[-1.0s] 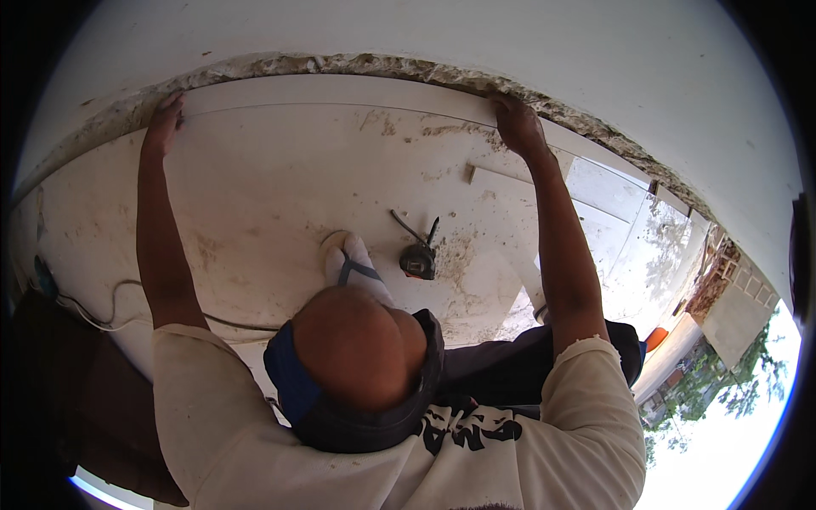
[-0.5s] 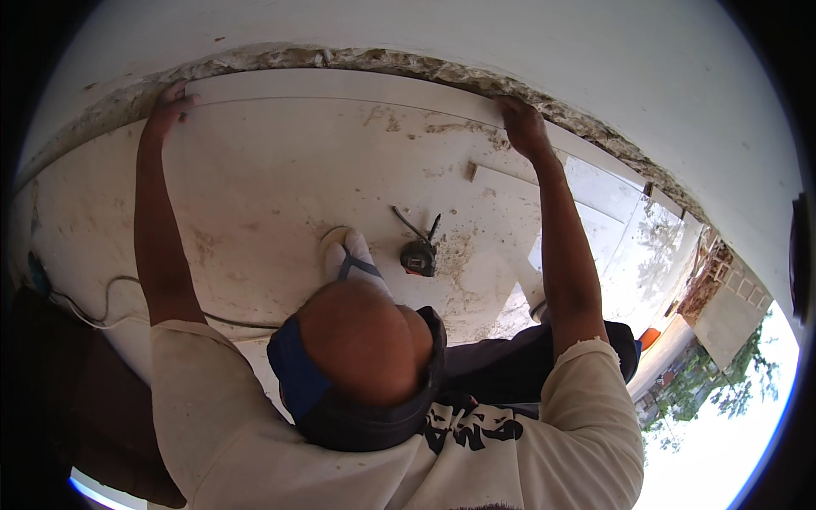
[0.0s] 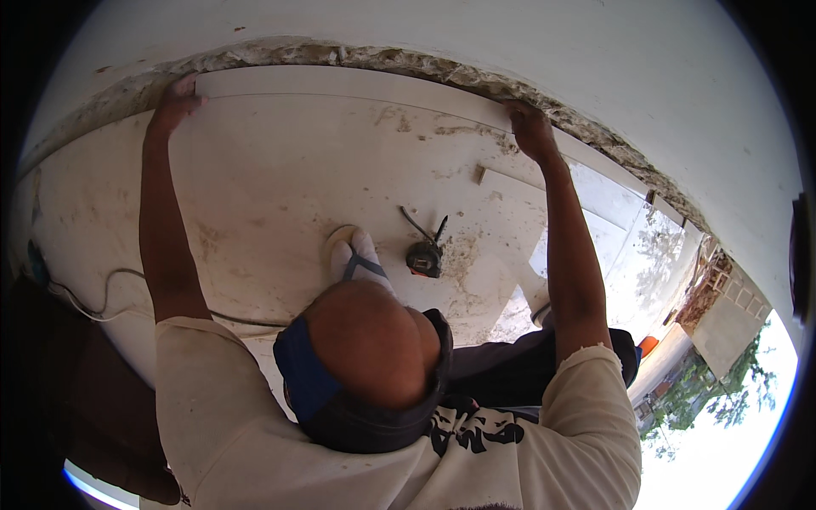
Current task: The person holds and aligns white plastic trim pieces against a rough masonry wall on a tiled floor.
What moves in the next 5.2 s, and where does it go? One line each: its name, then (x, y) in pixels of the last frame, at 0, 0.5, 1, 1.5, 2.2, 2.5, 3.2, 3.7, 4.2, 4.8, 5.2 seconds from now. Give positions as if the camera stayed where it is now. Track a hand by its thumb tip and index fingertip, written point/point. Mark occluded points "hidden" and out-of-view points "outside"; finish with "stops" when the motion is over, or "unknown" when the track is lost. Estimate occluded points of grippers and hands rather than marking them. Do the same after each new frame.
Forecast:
long white trim strip: (357, 83) (349, 82) (352, 82) (353, 84) (354, 81) (353, 81) (353, 80) (349, 81) (361, 97) (474, 132) (517, 181)
left hand: (203, 97)/(201, 76) (201, 95)/(202, 76) (198, 89)/(199, 78) (198, 89)/(195, 79) (198, 96)/(199, 76) (201, 95)/(201, 76) (204, 95)/(201, 78) (204, 91)/(201, 79) (202, 112)/(199, 100) (310, 116)/(306, 107) (388, 146)/(386, 138)
right hand: (513, 110)/(507, 103) (505, 105)/(502, 102) (506, 102)/(504, 100) (507, 106)/(503, 103) (512, 108)/(504, 104) (513, 106)/(508, 102) (509, 110)/(505, 100) (500, 108)/(504, 100) (534, 127)/(537, 125) (593, 181)/(596, 178) (607, 226)/(610, 223)

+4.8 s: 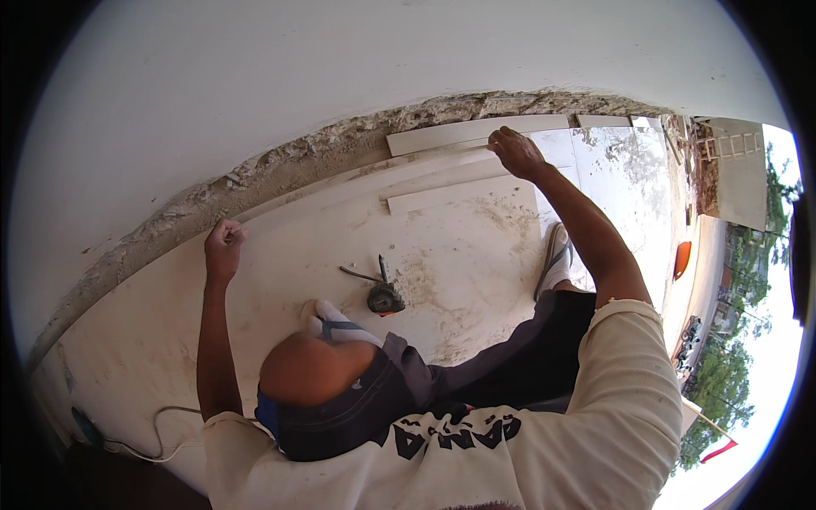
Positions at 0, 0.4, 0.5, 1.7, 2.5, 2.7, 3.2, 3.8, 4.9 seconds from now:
long white trim strip: (363, 177) (424, 192) (424, 193) (461, 190) stops
long white trim strip: (478, 130) (478, 130) (478, 130) (483, 127) (504, 148) (513, 163) (514, 163) (513, 150) (513, 150)
left hand: (243, 233)/(238, 228) (303, 227)/(299, 221) (306, 228)/(302, 222) (403, 158)/(373, 146) (415, 171)/(380, 164) (431, 184)/(396, 174) (453, 162)/(426, 149) (572, 122)/(563, 122) (596, 146)/(591, 146)
right hand: (493, 146)/(496, 143) (540, 175)/(542, 170) (538, 178)/(540, 173) (548, 117)/(551, 119) (571, 137)/(570, 140) (575, 152)/(575, 153) (584, 122)/(585, 128) (597, 131)/(592, 131) (606, 139)/(601, 137)

